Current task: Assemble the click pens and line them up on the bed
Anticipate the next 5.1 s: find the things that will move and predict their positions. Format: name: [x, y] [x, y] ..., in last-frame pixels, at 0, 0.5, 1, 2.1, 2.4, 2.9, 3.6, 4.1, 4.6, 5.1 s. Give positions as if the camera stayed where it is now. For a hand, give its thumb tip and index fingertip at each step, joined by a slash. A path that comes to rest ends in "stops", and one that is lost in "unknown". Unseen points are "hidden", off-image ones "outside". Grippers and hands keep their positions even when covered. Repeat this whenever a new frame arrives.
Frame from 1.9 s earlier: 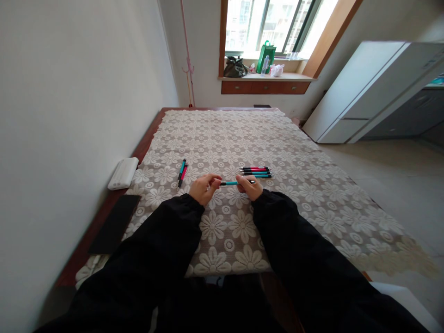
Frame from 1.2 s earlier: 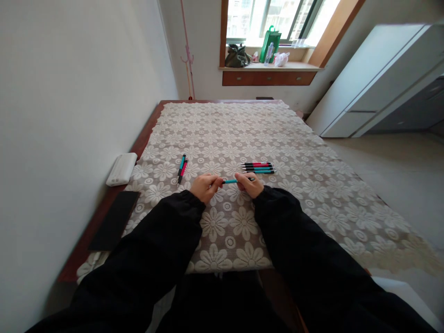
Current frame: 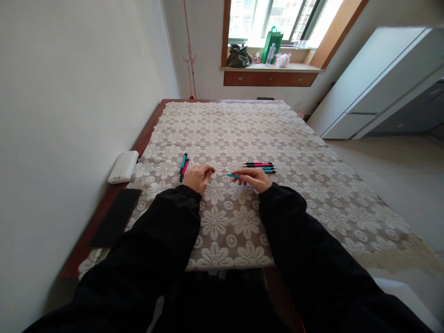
black pen grip tip: [210, 172] [213, 178] [215, 179] [216, 178] [216, 177] [216, 179] [212, 176] stops
left hand: [212, 172]/[216, 172] [215, 179]/[217, 176] [217, 181]/[220, 179] [218, 180]/[222, 178] [218, 180]/[223, 178] [219, 181]/[222, 173] [212, 178]/[215, 176] [218, 182]/[218, 182] stops
right hand: [239, 177]/[231, 175] [239, 185]/[229, 184] [240, 185]/[232, 185] [242, 184]/[235, 185] [241, 184]/[237, 184] [237, 178]/[236, 180] [243, 174]/[242, 177] stops

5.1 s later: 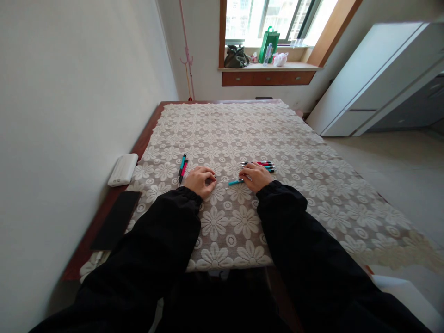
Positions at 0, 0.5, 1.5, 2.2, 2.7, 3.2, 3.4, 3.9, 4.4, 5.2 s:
left hand: [215, 183]/[215, 182] [215, 183]/[216, 183] [215, 182]/[216, 182] [216, 181]/[217, 181] [216, 181]/[216, 181] [216, 181]/[216, 181] [215, 181]/[215, 181] [216, 182]/[218, 182] [213, 182]/[213, 182] [222, 191]/[225, 191]
right hand: [240, 175]/[239, 177] [241, 175]/[239, 177] [240, 176]/[238, 178] [236, 177]/[234, 180] [235, 178]/[234, 181] [234, 179]/[233, 182] [234, 179]/[233, 182] [234, 178]/[232, 180] [239, 183]/[233, 174] [235, 187]/[232, 187]

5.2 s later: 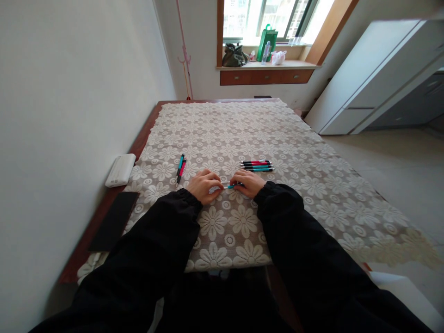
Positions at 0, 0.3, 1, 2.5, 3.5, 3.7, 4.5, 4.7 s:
teal click pen barrel: [236, 185] [236, 186] [235, 186] [233, 188] [242, 175] [243, 173] [239, 179] [238, 179]
left hand: [221, 190]/[224, 191] [221, 190]/[224, 190] [220, 189]/[224, 189] [224, 189]/[225, 188] [216, 184]/[217, 183] [217, 183]/[216, 183] stops
right hand: [234, 187]/[231, 187] [233, 186]/[231, 187] [233, 187]/[230, 187] [230, 189]/[226, 189] [241, 168]/[242, 162] [239, 169]/[239, 165] [238, 181]/[232, 179] [235, 182]/[230, 179]

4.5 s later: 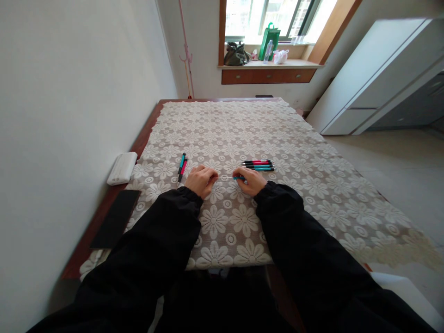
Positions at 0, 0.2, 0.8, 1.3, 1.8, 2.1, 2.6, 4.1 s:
teal click pen barrel: [240, 179] [239, 178] [233, 182] [233, 182] [233, 183] [232, 181] [235, 177] [232, 184]
right hand: [239, 180]/[233, 178] [236, 181]/[232, 178] [230, 184]/[227, 182] [229, 183]/[228, 182] [228, 185]/[226, 183] [229, 183]/[227, 181] [231, 179]/[228, 177] [228, 186]/[225, 184]

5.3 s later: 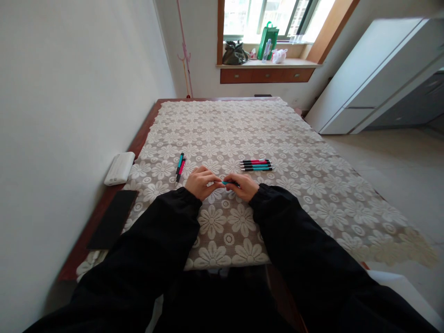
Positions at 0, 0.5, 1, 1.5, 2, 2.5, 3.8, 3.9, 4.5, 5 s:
black pen grip tip: hidden [211, 176] hidden hidden hidden [210, 175] [216, 179] [218, 178] [222, 181] [221, 180]
left hand: [224, 185]/[220, 182] [218, 182]/[217, 178] [218, 179]/[218, 178] [221, 182]/[220, 182] [224, 184]/[223, 180] [209, 178]/[211, 174] [216, 181]/[218, 178] [217, 181]/[219, 178] [222, 183]/[224, 180] [222, 182]/[223, 179]

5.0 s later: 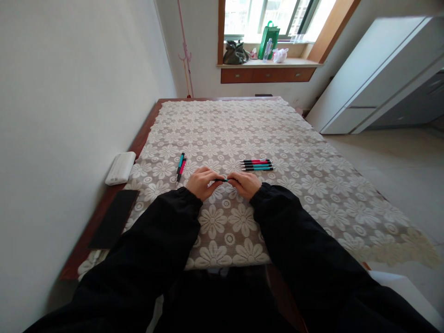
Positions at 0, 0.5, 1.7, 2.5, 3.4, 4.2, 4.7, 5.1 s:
teal click pen barrel: [232, 180] [233, 180] [231, 176] [232, 176] [231, 170] [233, 179] [241, 180] [259, 172]
black pen grip tip: [222, 180] [223, 180] [222, 175] [221, 175] [219, 172] [224, 179] [231, 182] [250, 172]
left hand: [223, 182]/[224, 179] [222, 181]/[223, 178] [219, 176]/[218, 174] [219, 176]/[218, 175] [217, 174]/[216, 173] [221, 181]/[219, 177] [222, 183]/[222, 179] [218, 177]/[218, 176]
right hand: [228, 182]/[227, 180] [227, 182]/[228, 181] [231, 177]/[232, 179] [232, 176]/[233, 181] [235, 170]/[234, 163] [231, 180]/[227, 178] [240, 181]/[236, 180] [263, 174]/[259, 172]

